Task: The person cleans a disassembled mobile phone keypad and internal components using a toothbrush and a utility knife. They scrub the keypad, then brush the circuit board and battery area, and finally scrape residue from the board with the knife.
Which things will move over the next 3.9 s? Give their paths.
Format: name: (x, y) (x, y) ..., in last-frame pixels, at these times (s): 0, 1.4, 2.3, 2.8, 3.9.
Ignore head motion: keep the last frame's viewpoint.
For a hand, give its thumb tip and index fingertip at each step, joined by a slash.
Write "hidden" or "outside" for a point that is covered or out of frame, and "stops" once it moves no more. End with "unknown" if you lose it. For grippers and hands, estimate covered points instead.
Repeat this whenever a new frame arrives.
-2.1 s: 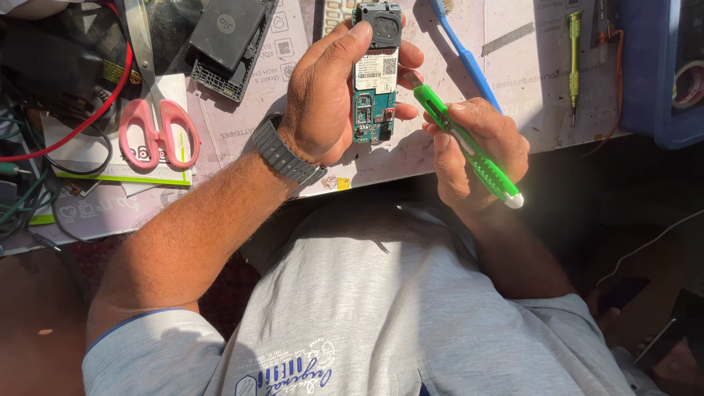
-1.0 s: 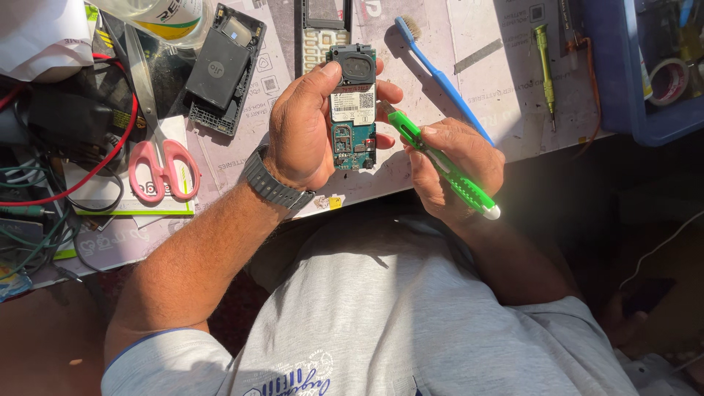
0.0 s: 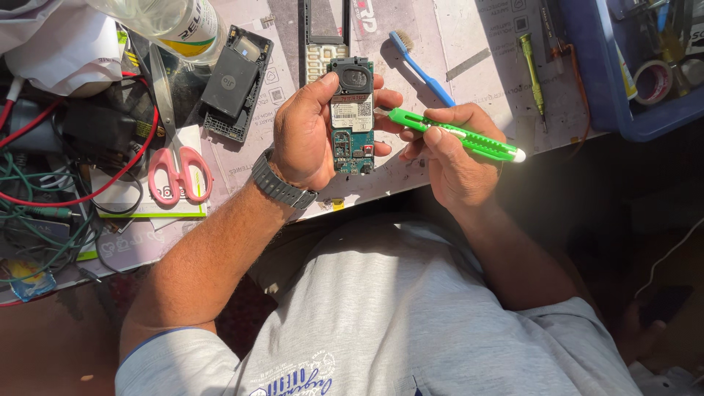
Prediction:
green utility knife: (452, 134) (443, 160) (411, 182) (411, 184) (390, 187)
left hand: (326, 75)/(380, 79) (327, 75)/(378, 69) (329, 75)/(356, 51) (328, 73)/(361, 53) (327, 74)/(362, 54)
right hand: (435, 131)/(432, 116) (424, 158)/(425, 137) (396, 178)/(384, 164) (394, 181)/(382, 167) (375, 180)/(370, 176)

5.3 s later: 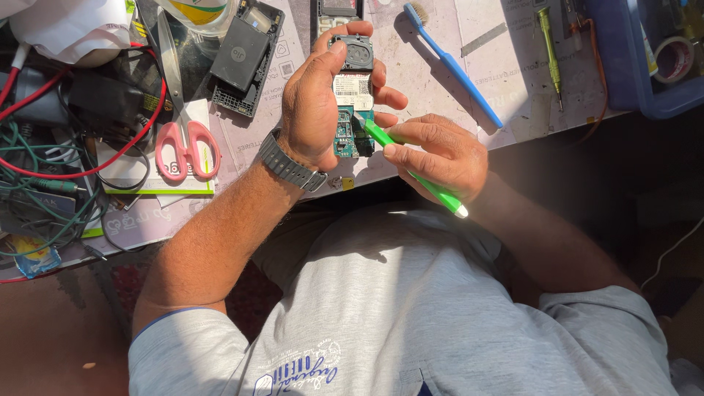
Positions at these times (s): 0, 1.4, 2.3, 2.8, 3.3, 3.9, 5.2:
green phone circuit board: (352, 96) (350, 95) (356, 100) (356, 98) (372, 144) (354, 92) (359, 67)
green utility knife: (410, 165) (393, 171) (411, 164) (397, 168) (405, 206) (399, 168) (399, 163)
left hand: (332, 48)/(368, 25) (330, 46)/(365, 22) (334, 48)/(371, 26) (335, 47)/(372, 27) (358, 105)/(387, 90) (328, 38)/(367, 19) (342, 43)/outside
right hand: (392, 161)/(383, 147) (377, 163)/(376, 156) (390, 155)/(379, 143) (377, 166)/(370, 153) (390, 203)/(385, 196) (381, 155)/(377, 150) (385, 159)/(372, 136)

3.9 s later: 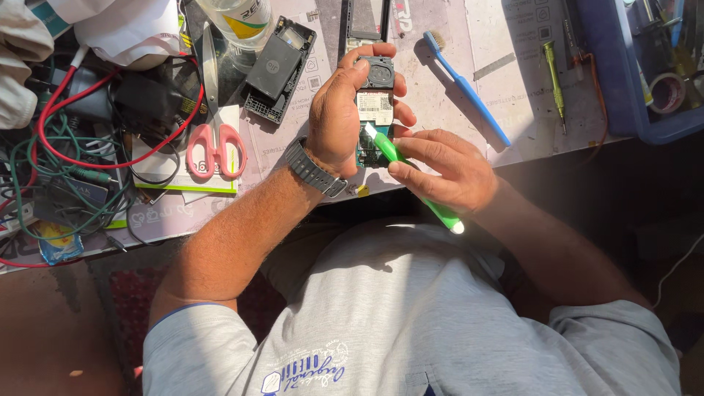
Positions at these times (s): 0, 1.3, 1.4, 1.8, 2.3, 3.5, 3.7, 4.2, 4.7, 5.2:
green phone circuit board: (375, 111) (382, 88) (381, 91) (383, 93) (385, 90) (381, 91) (382, 90) (392, 98) (388, 110) (385, 112)
green utility knife: (414, 178) (414, 173) (412, 175) (451, 163) (451, 157) (412, 175) (412, 172) (475, 141) (479, 125) (476, 114)
left hand: (357, 63)/(391, 49) (371, 67)/(370, 25) (373, 68)/(372, 26) (373, 69)/(374, 24) (377, 72)/(378, 26) (374, 62)/(375, 25) (374, 61)/(375, 27) (379, 63)/(394, 25) (370, 53)/(418, 48) (372, 53)/(419, 49)
right hand: (397, 167)/(395, 159) (401, 170)/(393, 146) (401, 172)/(391, 149) (415, 147)/(431, 129) (415, 144)/(429, 129) (391, 163)/(392, 149) (393, 159)/(394, 145) (436, 135)/(455, 112) (438, 124)/(445, 110) (446, 119)/(449, 98)

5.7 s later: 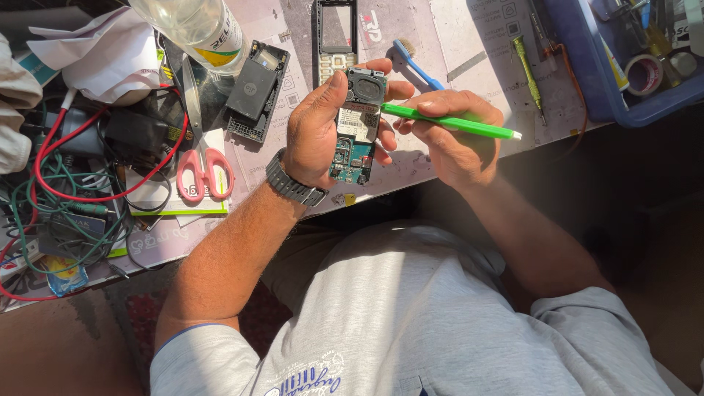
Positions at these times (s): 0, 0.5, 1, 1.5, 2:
green utility knife: (447, 121) (442, 149) stops
left hand: (331, 72)/(385, 64) (315, 76)/(364, 65) (315, 74)/(361, 62) (312, 76)/(361, 66) (334, 82)/(364, 74)
right hand: (426, 129)/(429, 109) (408, 144)/(421, 124) (408, 142)/(419, 124) (407, 144)/(417, 126) (407, 145)/(410, 129)

